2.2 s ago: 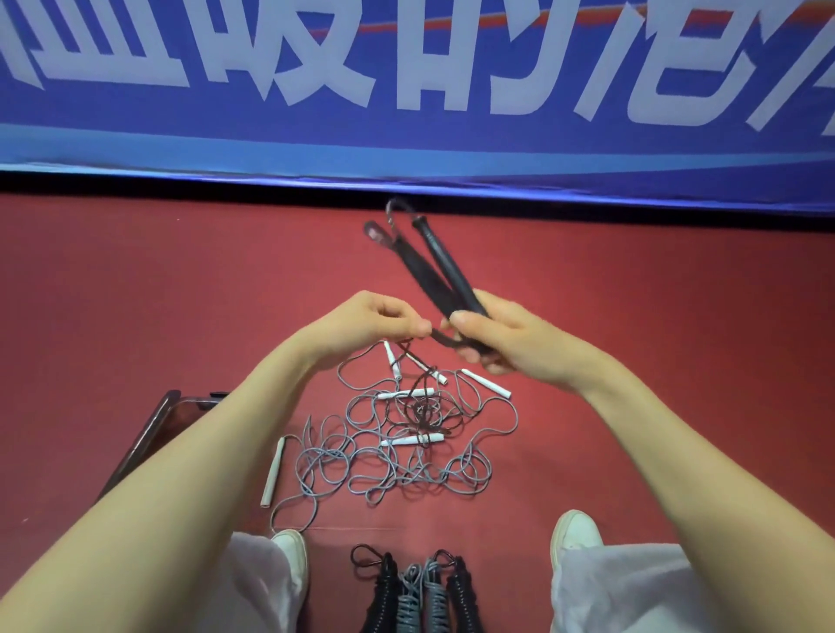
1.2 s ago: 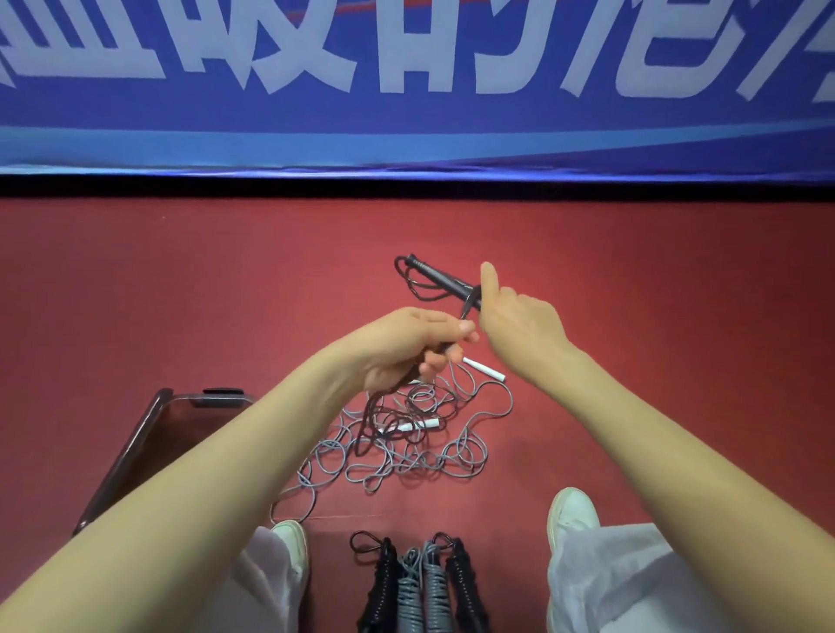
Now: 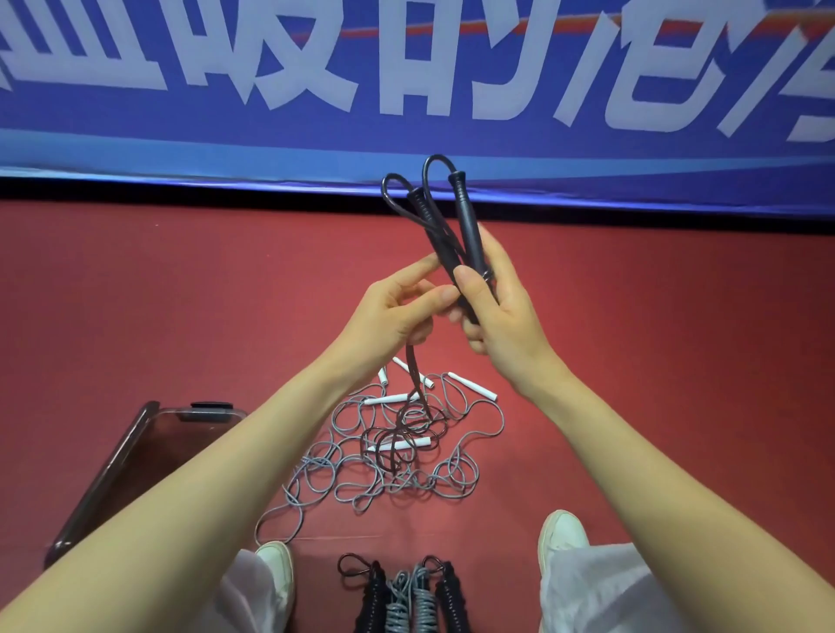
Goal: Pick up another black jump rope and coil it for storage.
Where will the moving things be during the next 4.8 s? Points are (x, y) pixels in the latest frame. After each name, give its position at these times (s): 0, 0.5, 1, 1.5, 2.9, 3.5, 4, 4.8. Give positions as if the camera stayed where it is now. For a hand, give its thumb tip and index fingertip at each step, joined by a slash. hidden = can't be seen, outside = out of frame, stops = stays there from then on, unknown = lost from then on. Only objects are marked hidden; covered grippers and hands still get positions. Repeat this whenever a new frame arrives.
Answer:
black jump rope: (466, 258) (422, 324) (444, 391) (475, 268) (479, 260) (485, 265) (463, 326) (470, 275)
left hand: (453, 288)/(457, 254) (407, 348)/(411, 350) (425, 368)/(427, 357) (461, 293)/(477, 313) (469, 300)/(490, 278) (437, 321)/(448, 322) (452, 311)/(439, 326) (462, 313)/(449, 317)
right hand: (456, 269)/(460, 222) (431, 343)/(432, 249) (443, 414)/(434, 330) (470, 295)/(501, 228) (475, 273)/(495, 220) (492, 267)/(483, 237) (465, 340)/(470, 284) (470, 286)/(493, 247)

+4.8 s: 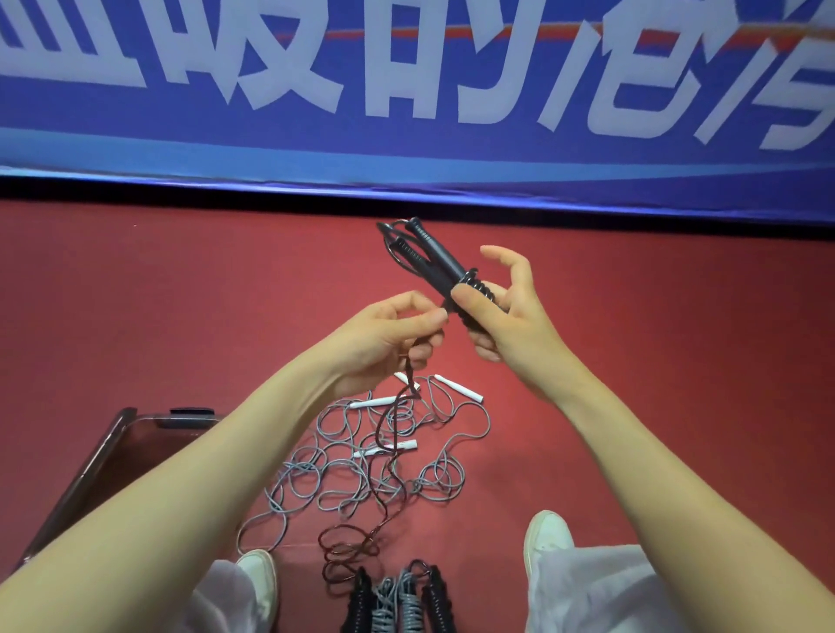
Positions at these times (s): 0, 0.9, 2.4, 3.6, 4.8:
black jump rope: (454, 279) (479, 296) (446, 364) (464, 298) (476, 293)
left hand: (446, 317)/(433, 321) (460, 333)/(455, 336) (428, 329)/(424, 327) (444, 324)/(428, 323) (420, 342)/(423, 340)
right hand: (453, 290)/(477, 251) (469, 307)/(491, 255) (432, 368)/(449, 330) (452, 306)/(473, 272) (476, 273)/(485, 277)

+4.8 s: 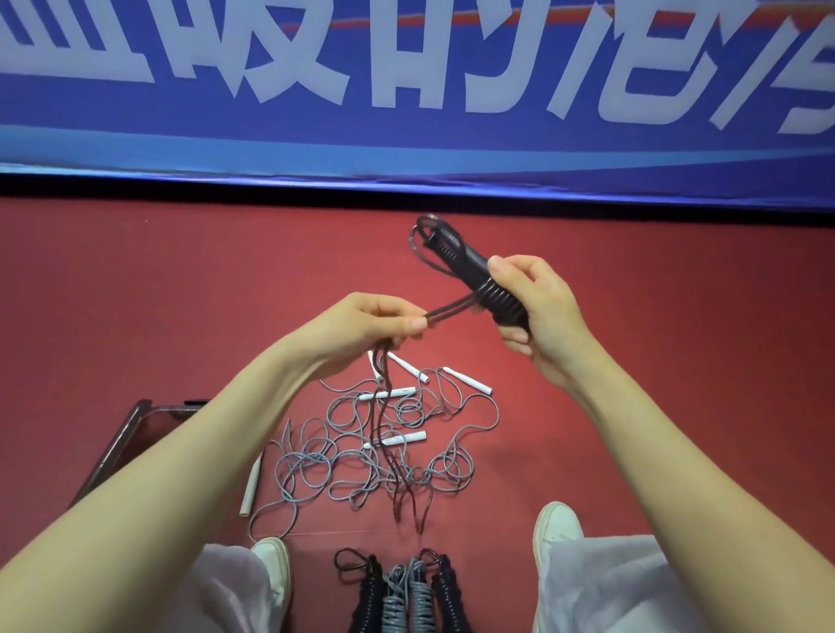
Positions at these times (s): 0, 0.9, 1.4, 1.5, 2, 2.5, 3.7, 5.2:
black jump rope: (485, 283) (473, 281) (471, 279) (465, 285) (460, 305) (466, 307) (468, 305) (475, 306)
left hand: (429, 332)/(432, 330) (451, 308)/(462, 321) (446, 308)/(438, 312) (442, 311)/(448, 297) (463, 332)/(463, 309) (413, 332)/(423, 327) (439, 297)/(437, 289) (418, 329)/(429, 332)
right hand: (485, 263)/(495, 267) (460, 291)/(484, 251) (454, 285)/(476, 251) (451, 289)/(475, 256) (455, 277)/(458, 300) (452, 272)/(453, 297) (453, 309)/(490, 275) (464, 265)/(459, 303)

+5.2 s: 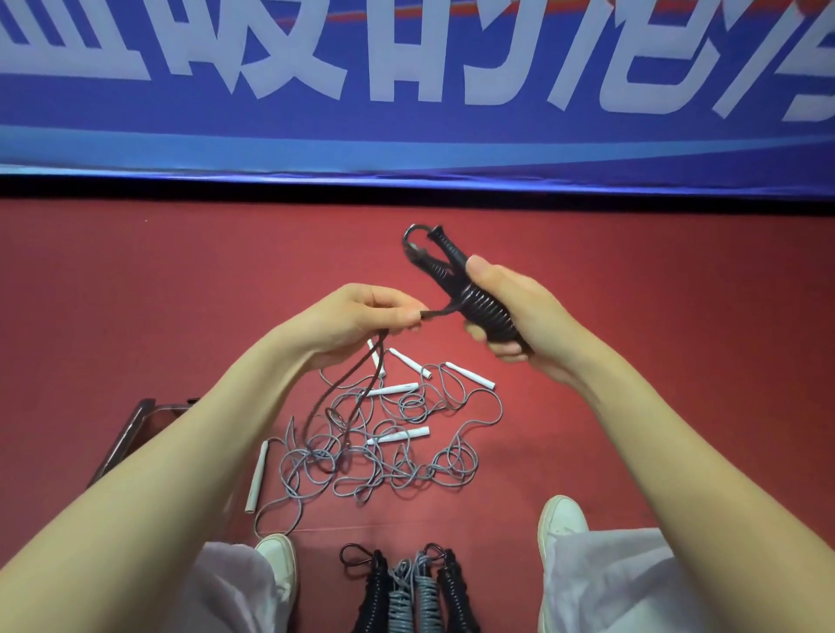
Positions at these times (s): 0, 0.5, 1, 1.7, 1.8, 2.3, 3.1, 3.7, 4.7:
black jump rope: (478, 300) (461, 320) (469, 290) (463, 302) (466, 302) (485, 304) (480, 289) (471, 304) (458, 404)
left hand: (420, 325)/(431, 327) (435, 296)/(436, 316) (442, 306)/(436, 309) (453, 302)/(454, 295) (455, 298)/(456, 300) (418, 328)/(430, 318) (446, 287)/(431, 288) (450, 306)/(459, 301) (429, 381)/(430, 377)
right hand: (466, 258)/(461, 298) (432, 324)/(476, 299) (442, 291)/(487, 266) (450, 269)/(470, 300) (458, 264)/(471, 303) (471, 259)/(456, 313) (449, 285)/(503, 282) (469, 256)/(473, 303) (416, 405)/(477, 415)

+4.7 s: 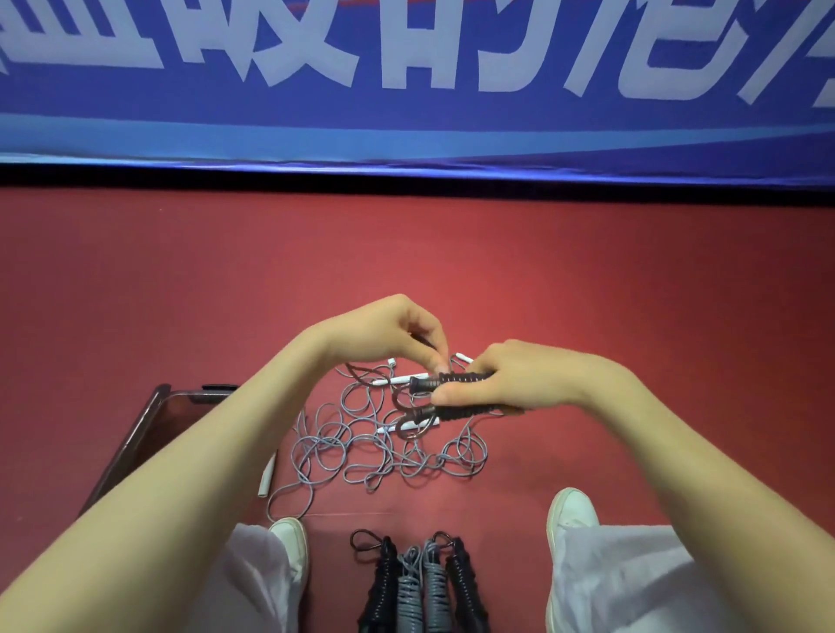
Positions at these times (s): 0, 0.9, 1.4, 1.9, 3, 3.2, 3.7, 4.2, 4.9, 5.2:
black jump rope: (470, 394) (525, 248) (509, 275) (509, 282) (502, 265) (504, 270) (512, 285) (494, 316) (486, 309) (498, 284)
left hand: (440, 370)/(441, 367) (473, 323)/(474, 311) (456, 283)/(470, 288) (444, 272)/(455, 291) (453, 276)/(456, 276) (459, 276)/(464, 302) (428, 285)/(429, 302) (435, 318)/(447, 325) (457, 288)/(460, 280) (457, 290)/(456, 285)
right hand: (428, 394)/(489, 405) (493, 244)/(548, 260) (497, 230)/(501, 285) (498, 236)/(488, 291) (474, 256)/(520, 294) (488, 241)/(517, 292) (500, 247)/(492, 290) (478, 299)/(496, 330) (446, 312)/(496, 309) (464, 279)/(513, 296)

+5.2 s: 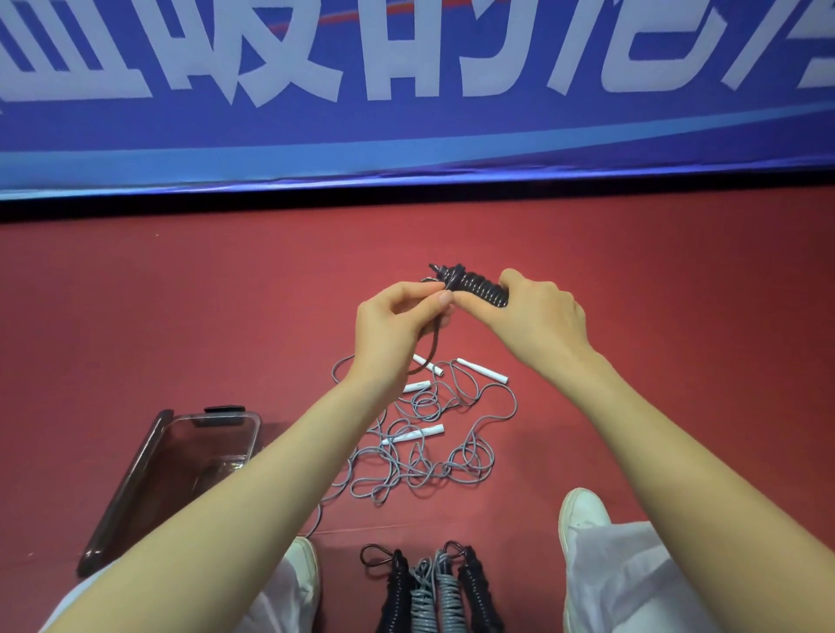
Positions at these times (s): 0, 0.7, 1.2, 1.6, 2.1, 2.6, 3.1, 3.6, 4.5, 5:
black jump rope: (487, 291) (463, 268) (458, 275) (433, 302) (429, 339) (422, 337) (422, 338) (425, 349) (429, 346) (423, 358)
left hand: (446, 300)/(444, 294) (437, 271)/(431, 275) (437, 264)/(450, 259) (436, 261)/(437, 254) (434, 287)/(464, 288) (435, 283)/(449, 264) (438, 281)/(449, 267) (445, 298)/(451, 282) (458, 304)/(457, 278) (455, 317)/(470, 288)
right hand: (452, 288)/(503, 301) (452, 264)/(485, 274) (436, 279)/(483, 254) (415, 304)/(440, 293) (472, 272)/(471, 262) (465, 271)/(461, 260) (462, 273)/(455, 254) (463, 289)/(448, 281) (458, 292)/(475, 301) (454, 306)/(475, 312)

